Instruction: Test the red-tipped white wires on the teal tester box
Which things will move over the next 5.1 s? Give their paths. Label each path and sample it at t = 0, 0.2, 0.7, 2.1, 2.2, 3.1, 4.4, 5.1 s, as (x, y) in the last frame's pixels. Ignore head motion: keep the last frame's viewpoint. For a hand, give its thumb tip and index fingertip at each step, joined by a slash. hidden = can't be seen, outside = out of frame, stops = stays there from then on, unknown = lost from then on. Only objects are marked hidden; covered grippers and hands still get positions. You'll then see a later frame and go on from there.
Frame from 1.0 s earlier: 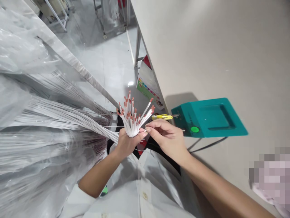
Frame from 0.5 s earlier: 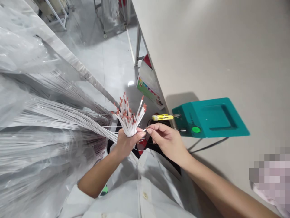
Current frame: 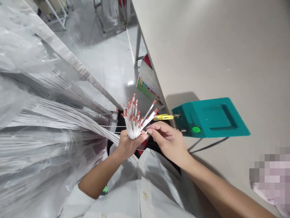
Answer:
bundle of red-tipped white wires: (134, 124) (130, 122) (133, 123) (132, 125) (132, 125) (134, 124) (139, 116) (144, 110)
left hand: (147, 134)/(144, 135) (144, 131)/(142, 133) (146, 133)/(143, 134) (146, 135)/(144, 136) (147, 136)/(145, 137) (147, 136)/(143, 139) (153, 129)/(150, 119) (158, 121)/(153, 113)
right hand: (149, 129)/(148, 130) (147, 129)/(146, 132) (147, 128)/(148, 133) (147, 132)/(145, 129) (147, 132)/(145, 134) (148, 132)/(144, 134) (177, 117)/(168, 118) (173, 113)/(170, 118)

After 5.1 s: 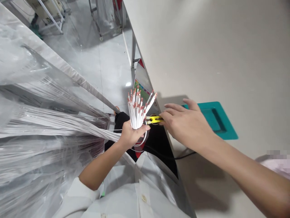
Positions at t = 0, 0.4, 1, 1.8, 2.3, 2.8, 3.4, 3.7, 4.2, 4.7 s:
bundle of red-tipped white wires: (137, 115) (136, 115) (128, 122) (131, 127) (119, 123) (128, 127) (126, 127) (124, 127) (121, 128) (121, 128)
left hand: (150, 126)/(146, 118) (149, 126)/(145, 118) (143, 139)/(143, 129) (140, 140)/(138, 133) (133, 131)/(130, 132) (139, 136)/(139, 136) (138, 134)/(137, 140) (136, 135)/(135, 140) (135, 142)/(135, 145) (136, 142)/(137, 146)
right hand: (164, 118)/(162, 123) (157, 122)/(154, 113) (143, 138)/(139, 132) (138, 138)/(135, 137) (141, 137)/(139, 139) (142, 134)/(140, 134) (143, 133)/(142, 136) (146, 132)/(142, 131) (139, 144)/(138, 142) (138, 138)/(135, 139)

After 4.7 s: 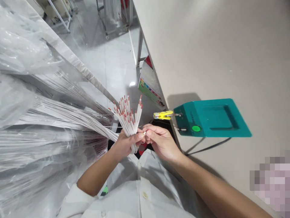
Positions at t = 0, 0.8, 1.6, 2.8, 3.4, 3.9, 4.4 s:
bundle of red-tipped white wires: (129, 122) (130, 123) (137, 119) (142, 110) (134, 116) (133, 121) (143, 121)
left hand: (145, 134)/(144, 140) (144, 133)/(142, 138) (147, 130)/(147, 121) (155, 120)/(153, 112) (148, 130)/(147, 118) (146, 135)/(145, 127) (154, 137)/(149, 132)
right hand: (146, 131)/(143, 132) (153, 136)/(148, 138) (170, 121)/(167, 112) (165, 118)/(162, 104) (153, 130)/(147, 125) (158, 126)/(157, 128) (148, 129)/(148, 131)

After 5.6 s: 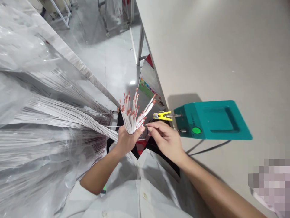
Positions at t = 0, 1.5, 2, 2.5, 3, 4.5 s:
bundle of red-tipped white wires: (132, 120) (129, 123) (130, 122) (125, 118) (129, 122) (143, 123)
left hand: (144, 127)/(145, 126) (142, 140)/(141, 140) (146, 136)/(143, 137) (141, 129)/(140, 130) (144, 132)/(142, 132) (152, 136)/(151, 133)
right hand: (148, 129)/(145, 127) (148, 138)/(144, 138) (148, 132)/(144, 134) (150, 137)/(146, 139) (149, 133)/(146, 137) (158, 135)/(158, 139)

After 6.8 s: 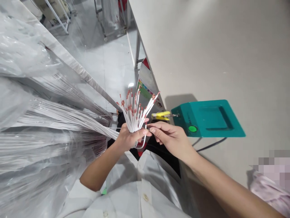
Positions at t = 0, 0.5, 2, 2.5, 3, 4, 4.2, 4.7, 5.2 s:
bundle of red-tipped white wires: (135, 118) (135, 117) (142, 125) (140, 123) (142, 122) (141, 110) (144, 109) (143, 108) (135, 113)
left hand: (147, 130)/(146, 119) (147, 128)/(145, 117) (153, 134)/(154, 131) (153, 134)/(153, 133) (154, 134)/(154, 133) (155, 118)/(152, 110) (157, 118)/(153, 112) (156, 118)/(152, 110) (149, 123)/(147, 114)
right hand: (150, 129)/(146, 128) (162, 122)/(161, 113) (154, 129)/(157, 136) (158, 129)/(155, 129) (156, 128)/(155, 134) (169, 113)/(170, 116) (169, 114)/(171, 116) (165, 118)/(161, 107) (161, 122)/(159, 110)

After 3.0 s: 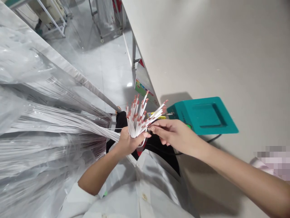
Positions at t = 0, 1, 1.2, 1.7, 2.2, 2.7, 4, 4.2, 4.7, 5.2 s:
bundle of red-tipped white wires: (137, 123) (136, 110) (139, 110) (138, 108) (130, 114) (128, 123) (121, 120) (122, 120) (124, 124) (126, 125)
left hand: (149, 134)/(149, 133) (150, 118)/(147, 110) (151, 118)/(148, 112) (150, 118)/(147, 110) (143, 123)/(142, 114) (142, 135)/(143, 125) (133, 132)/(135, 121) (134, 134)/(136, 122) (136, 137)/(138, 126) (136, 140)/(140, 129)
right hand: (150, 128)/(149, 134) (163, 113)/(165, 116) (164, 114)/(165, 115) (160, 118)/(156, 107) (155, 122)/(153, 110) (142, 131)/(141, 132) (141, 132)/(136, 129) (139, 132)/(135, 129) (139, 132)/(135, 131) (142, 137)/(137, 138)

